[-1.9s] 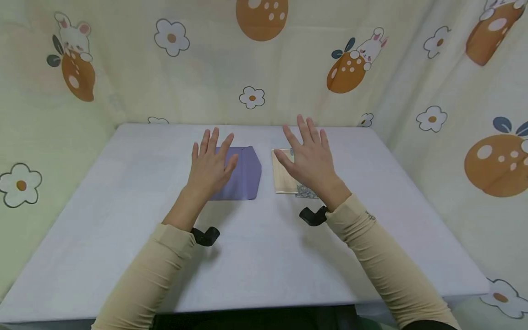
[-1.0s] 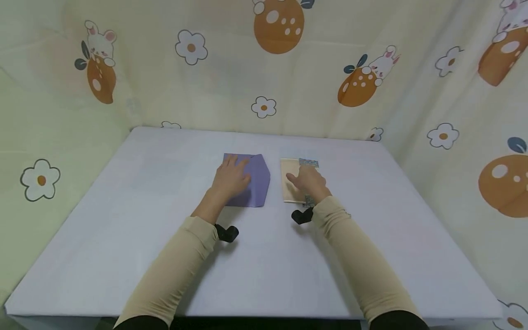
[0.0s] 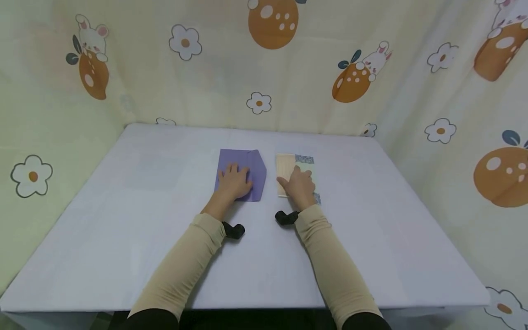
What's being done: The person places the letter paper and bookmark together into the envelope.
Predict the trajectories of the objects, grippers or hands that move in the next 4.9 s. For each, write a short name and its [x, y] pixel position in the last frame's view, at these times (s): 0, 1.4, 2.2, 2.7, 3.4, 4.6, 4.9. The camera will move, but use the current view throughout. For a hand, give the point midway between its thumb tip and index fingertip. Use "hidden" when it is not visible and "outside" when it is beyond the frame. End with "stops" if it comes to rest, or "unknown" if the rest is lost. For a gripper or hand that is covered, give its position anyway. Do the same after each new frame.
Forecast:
cream folded letter paper: [285, 175] [280, 155] [266, 165] [264, 173] [258, 175] [256, 179] [255, 179]
right hand: [296, 172] [296, 148] [279, 155] [277, 163] [268, 171] [266, 178] [264, 179]

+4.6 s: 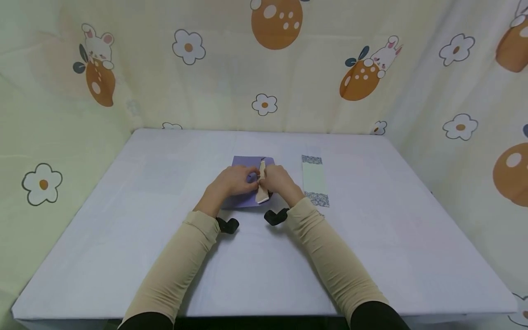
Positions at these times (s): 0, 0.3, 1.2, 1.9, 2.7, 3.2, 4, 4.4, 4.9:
pale green bookmark with blue patterned ends: [314, 180] [314, 180] [314, 180] [314, 180] [314, 180] [314, 180] [310, 176] [317, 171] [297, 156]
right hand: [273, 181] [271, 181] [267, 177] [303, 159] [328, 175] [323, 176] [324, 172] [331, 161] [313, 146]

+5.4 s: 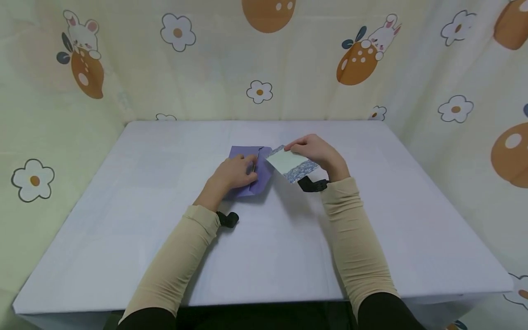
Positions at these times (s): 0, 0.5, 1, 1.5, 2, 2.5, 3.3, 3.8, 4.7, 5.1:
pale green bookmark with blue patterned ends: [290, 163] [278, 170] [272, 169] [274, 171] [274, 175] [278, 168] [265, 168] [265, 167] [261, 170] [259, 170]
right hand: [295, 150] [284, 155] [280, 154] [283, 153] [280, 160] [288, 152] [281, 155] [280, 158] [275, 169] [275, 166]

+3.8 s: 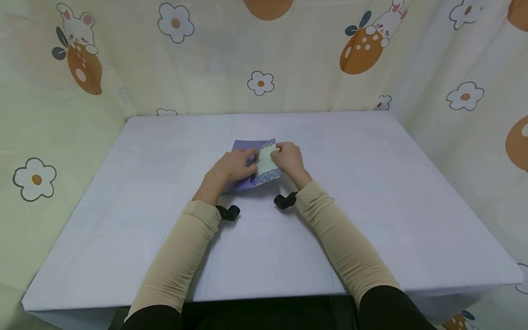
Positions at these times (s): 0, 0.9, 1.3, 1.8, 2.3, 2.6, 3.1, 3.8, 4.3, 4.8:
right hand: [283, 151] [278, 163] [278, 160] [275, 149] [276, 149] [276, 147] [275, 147] [276, 148] [273, 157] [272, 160]

